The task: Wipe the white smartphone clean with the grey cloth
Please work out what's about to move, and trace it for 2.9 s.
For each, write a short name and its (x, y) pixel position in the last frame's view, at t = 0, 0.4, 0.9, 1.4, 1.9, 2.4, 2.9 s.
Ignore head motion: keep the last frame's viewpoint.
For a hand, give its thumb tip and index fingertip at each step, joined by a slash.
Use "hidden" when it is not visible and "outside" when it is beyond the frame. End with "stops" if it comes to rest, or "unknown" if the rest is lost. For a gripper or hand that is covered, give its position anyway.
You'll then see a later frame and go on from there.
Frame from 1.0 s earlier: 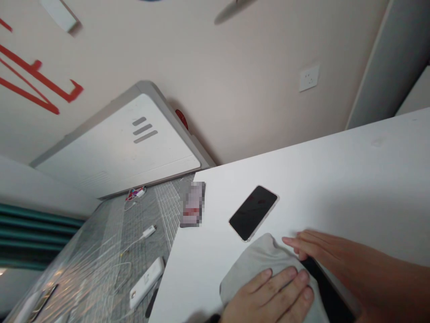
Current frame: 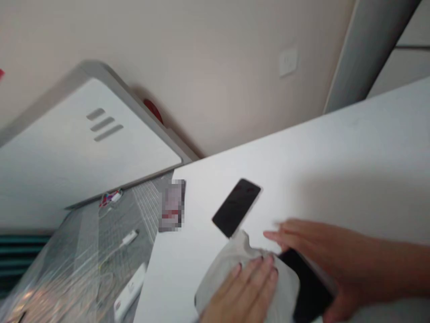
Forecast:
grey cloth: (242, 274) (261, 280) (254, 315) (293, 298) (270, 299) (270, 303) (271, 302)
white smartphone: (308, 287) (321, 292) (301, 292) (309, 291) (318, 289) stops
left hand: (272, 322)/(277, 280) (309, 315)/(293, 253) outside/(233, 299) outside/(300, 317) outside/(278, 322) outside outside
right hand: outside/(261, 239) outside/(265, 229) outside/(263, 234) (321, 297)/(267, 236) outside/(264, 234) (323, 320)/(267, 236) (321, 320)/(267, 236)

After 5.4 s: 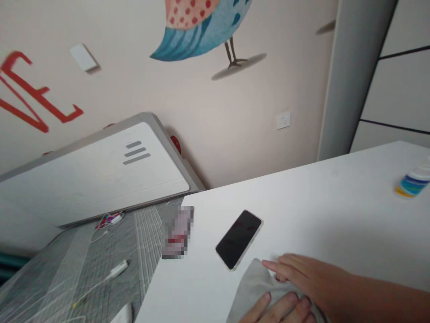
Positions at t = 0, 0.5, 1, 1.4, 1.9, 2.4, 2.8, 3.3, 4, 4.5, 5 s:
grey cloth: hidden hidden (267, 298) outside outside outside outside outside (273, 302) (266, 321) outside
white smartphone: hidden (300, 311) outside outside outside outside outside outside outside (320, 318) outside
right hand: outside/(264, 266) outside/(262, 270) outside/(267, 269) outside/(264, 269) outside/(264, 269) outside/(264, 270) outside/(272, 309) outside/(287, 315) outside/(276, 295) outside/(278, 304) outside/(287, 312)

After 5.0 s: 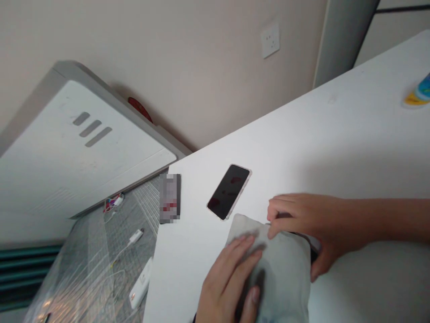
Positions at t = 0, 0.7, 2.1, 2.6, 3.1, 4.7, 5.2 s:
grey cloth: (275, 265) (273, 260) (227, 279) (235, 297) (247, 321) (198, 279) (190, 280)
white smartphone: (314, 253) (315, 258) (258, 260) (271, 260) (260, 259) (268, 256) (267, 262)
left hand: (258, 287)/(261, 257) (288, 310)/(256, 246) (206, 270)/(220, 249) unknown
right hand: (309, 284)/(273, 241) (305, 278)/(259, 229) (245, 214)/(253, 216) (252, 215)/(255, 215) (257, 201)/(262, 212) (258, 202)/(258, 202) (254, 212)/(255, 204)

